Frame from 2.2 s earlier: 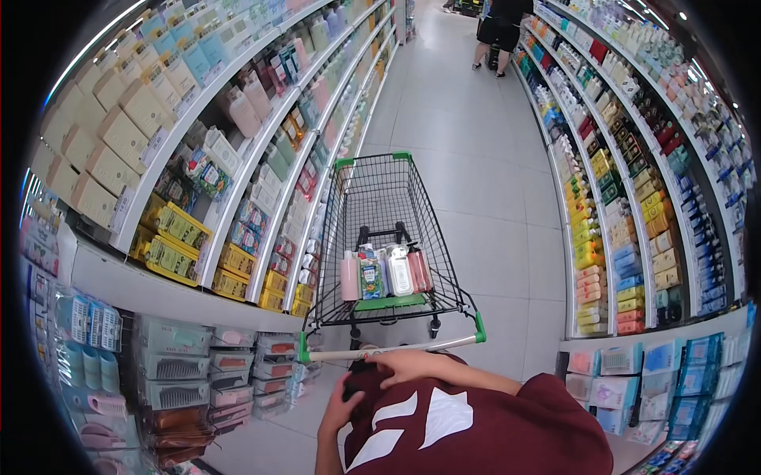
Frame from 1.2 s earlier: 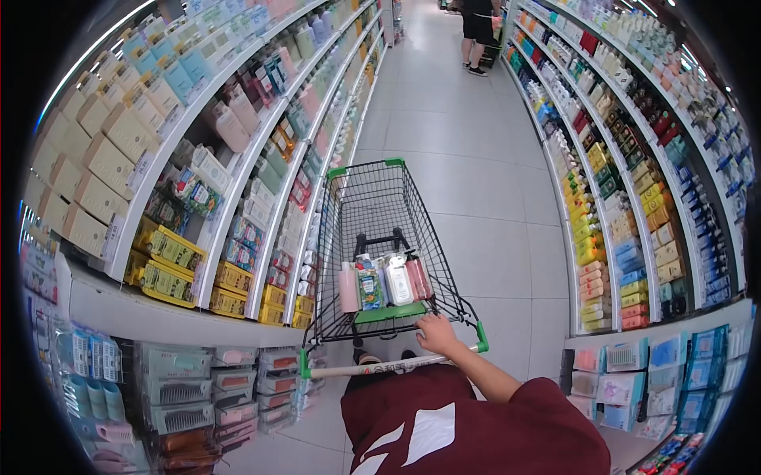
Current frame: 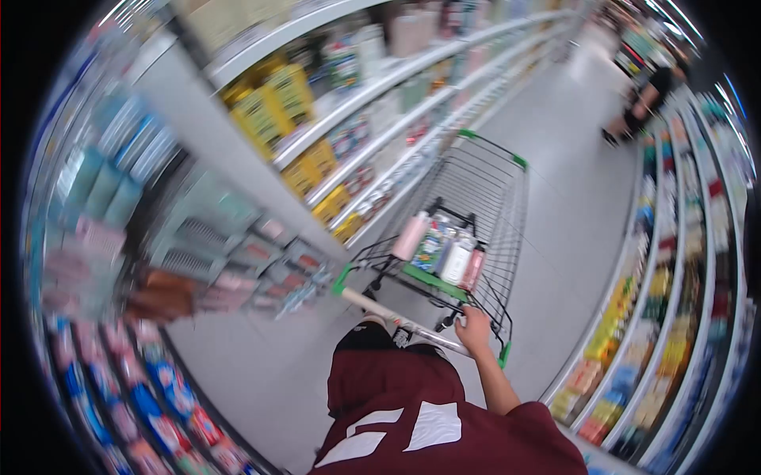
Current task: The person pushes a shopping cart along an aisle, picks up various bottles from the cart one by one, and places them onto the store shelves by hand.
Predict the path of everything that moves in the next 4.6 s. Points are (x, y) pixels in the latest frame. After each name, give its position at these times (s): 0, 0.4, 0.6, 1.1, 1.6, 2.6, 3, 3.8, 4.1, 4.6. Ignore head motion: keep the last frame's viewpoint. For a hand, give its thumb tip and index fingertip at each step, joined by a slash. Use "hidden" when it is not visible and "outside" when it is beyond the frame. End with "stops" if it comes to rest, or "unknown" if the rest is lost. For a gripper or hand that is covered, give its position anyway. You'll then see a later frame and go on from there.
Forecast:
black wire shopping cart with green trim: (457, 237) (457, 237) (457, 237) (460, 252) (461, 260) (457, 252) (459, 251) (454, 255) (457, 252) (452, 248)
left hand: (337, 422)/(340, 414) (323, 447)/(325, 437) (303, 375)/(300, 360) (376, 328)/(375, 306) (373, 333)/(373, 308) (372, 324)/(371, 303) (369, 322)/(368, 303) (377, 316)/(374, 298) (379, 310)/(377, 292) (377, 306)/(373, 289)
right hand: (457, 323)/(462, 311) (443, 329)/(456, 309) (438, 330)/(451, 311) (435, 349)/(445, 332) (432, 365)/(436, 348) (435, 358)/(439, 341) (434, 357)/(437, 338) (436, 354)/(442, 338) (440, 347)/(445, 330) (438, 343)/(443, 326)

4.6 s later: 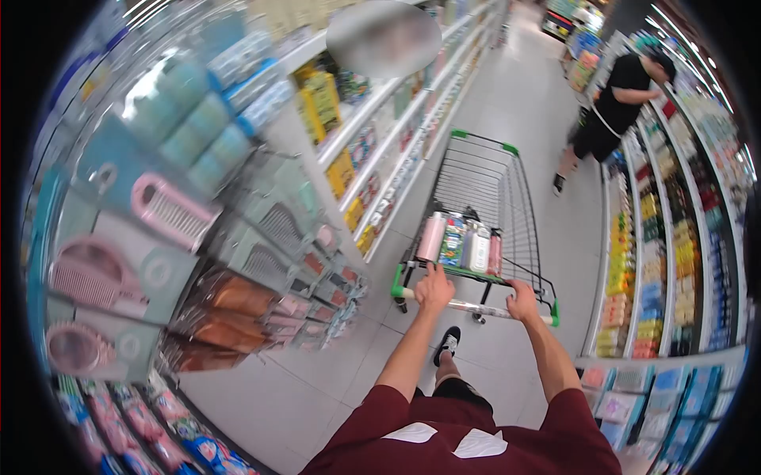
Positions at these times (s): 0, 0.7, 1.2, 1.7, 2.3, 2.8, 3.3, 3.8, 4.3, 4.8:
black wire shopping cart with green trim: (472, 228) (460, 235) (459, 239) (458, 236) (469, 221) (485, 202) (493, 192) (481, 162) (475, 150) (482, 150)
left hand: (448, 283)/(438, 269) (451, 302)/(444, 278) (450, 303)/(441, 280) (449, 301)/(442, 279) (451, 293)/(444, 270) (458, 274)/(450, 255) (451, 244)/(446, 229) (450, 215)/(445, 201) (452, 205)/(450, 196) (450, 154)/(448, 140)
right hand: (510, 298)/(508, 282) (517, 302)/(513, 284) (518, 304)/(514, 286) (517, 305)/(514, 288) (519, 301)/(517, 282) (525, 284)/(522, 268) (519, 255)/(517, 245) (514, 227)/(512, 213) (517, 223)/(511, 209) (518, 222)/(513, 208)

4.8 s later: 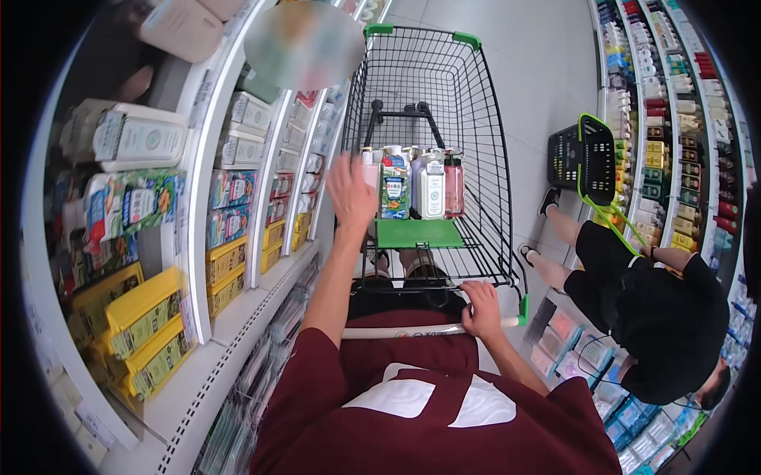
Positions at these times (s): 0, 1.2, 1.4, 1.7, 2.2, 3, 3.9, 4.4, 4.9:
black wire shopping cart with green trim: (422, 169) (414, 155) (418, 153) (417, 150) (416, 147) (419, 154) (424, 170) stops
green and blue patterned pump bottle: (395, 184) (395, 184) (395, 184) (397, 178) (397, 178) (445, 242) (448, 220) (452, 214) (432, 221)
left hand: (364, 183)/(357, 158) (346, 160)/(340, 160) (348, 158)/(342, 158) (347, 160)/(342, 160) (349, 157)/(342, 159) (348, 155)/(341, 157) (347, 155)/(346, 156) (351, 155)/(346, 153) (340, 151)/(336, 152)
right hand: (468, 308)/(465, 286) (468, 292)/(464, 270) (446, 242)/(444, 238) (394, 189)/(412, 182) (391, 183)/(411, 184) (442, 258)/(453, 235) (442, 244)/(457, 231) (445, 238)/(458, 227) (427, 246)/(444, 231)

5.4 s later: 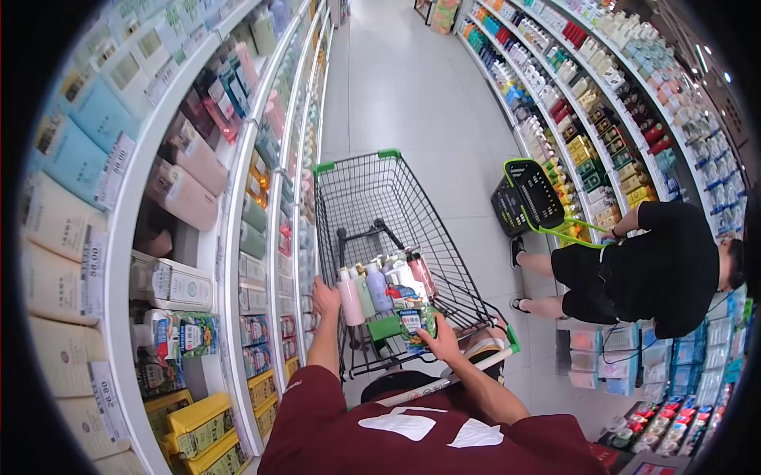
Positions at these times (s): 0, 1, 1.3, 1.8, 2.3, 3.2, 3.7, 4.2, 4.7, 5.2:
black wire shopping cart with green trim: (390, 267) (386, 271) (384, 271) (382, 266) (374, 269) (380, 277) (378, 273) (384, 266) (371, 259) (371, 259)
green and blue patterned pump bottle: (411, 309) (414, 310) (411, 313) (403, 306) (390, 305) (400, 315) (401, 312) (415, 315) (417, 328) (403, 340)
left hand: (330, 288)/(316, 275) (337, 329)/(330, 324) (335, 333)/(331, 330) (322, 326)/(318, 323) (315, 322)/(312, 322) (319, 330)/(310, 321) (338, 337)/(331, 325) (351, 334)/(349, 327) (374, 329)/(390, 320) (389, 351)/(383, 327)
right hand: (418, 331)/(430, 316) (418, 329)/(431, 313) (416, 333)/(430, 321) (403, 330)/(420, 322) (392, 327)/(408, 316) (399, 330)/(415, 326) (404, 326)/(408, 319) (428, 331)/(418, 316) (432, 340)/(420, 323) (421, 350)/(409, 331)

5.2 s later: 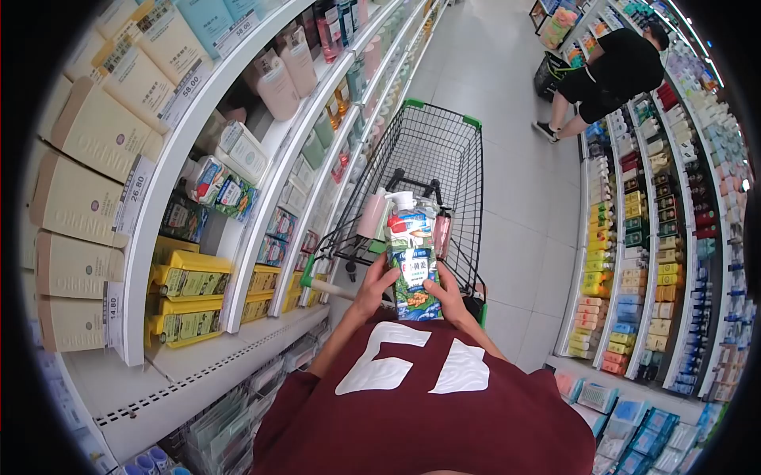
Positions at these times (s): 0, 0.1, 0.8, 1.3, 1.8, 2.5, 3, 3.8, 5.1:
black wire shopping cart with green trim: (419, 204) (419, 204) (419, 204) (419, 204) (419, 204) (419, 204) (419, 204) (419, 204) (429, 167)
green and blue patterned pump bottle: (414, 261) (411, 262) (316, 262) (229, 244) (210, 235) (206, 231) (205, 233) stops
left hand: (397, 269)/(401, 250) (396, 271)/(401, 253) (321, 293)/(282, 269) (246, 279)/(200, 264) (240, 267)/(195, 261) (242, 262)/(200, 261) (244, 260)/(204, 254) (258, 270)/(228, 259) (374, 242)/(371, 237)
right hand: (425, 282)/(421, 264) (422, 285)/(418, 268) (325, 303)/(320, 268) (239, 270)/(235, 241) (214, 262)/(214, 231) (225, 246)/(222, 212) (231, 243)/(223, 213) (261, 245)/(249, 227) (444, 266)/(443, 259)

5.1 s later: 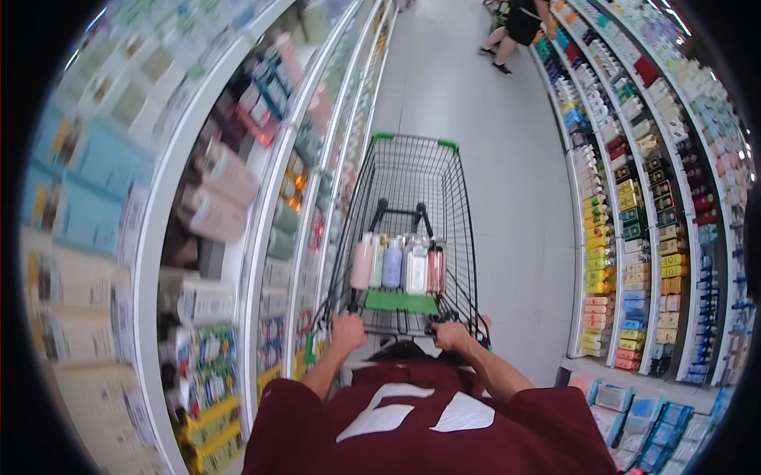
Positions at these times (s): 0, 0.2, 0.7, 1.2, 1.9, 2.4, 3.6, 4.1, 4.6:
black wire shopping cart with green trim: (404, 243) (408, 216) (426, 149) (443, 102) (457, 85) (453, 92) (442, 94) (437, 103) (437, 114)
left hand: (363, 335)/(358, 328) (373, 319)/(369, 311) (385, 243)/(384, 243) (405, 165)/(404, 165) (412, 130)/(413, 131) (410, 141)/(411, 140) (416, 149)/(415, 136) (429, 139)/(423, 128) (440, 170)/(433, 153)
right hand: (437, 342)/(435, 332) (443, 324)/(441, 316) (459, 250)/(454, 246) (471, 174)/(468, 175) (475, 147)/(470, 148) (471, 157)/(468, 159) (468, 165)/(463, 150) (469, 161)/(474, 142) (487, 182)/(484, 164)

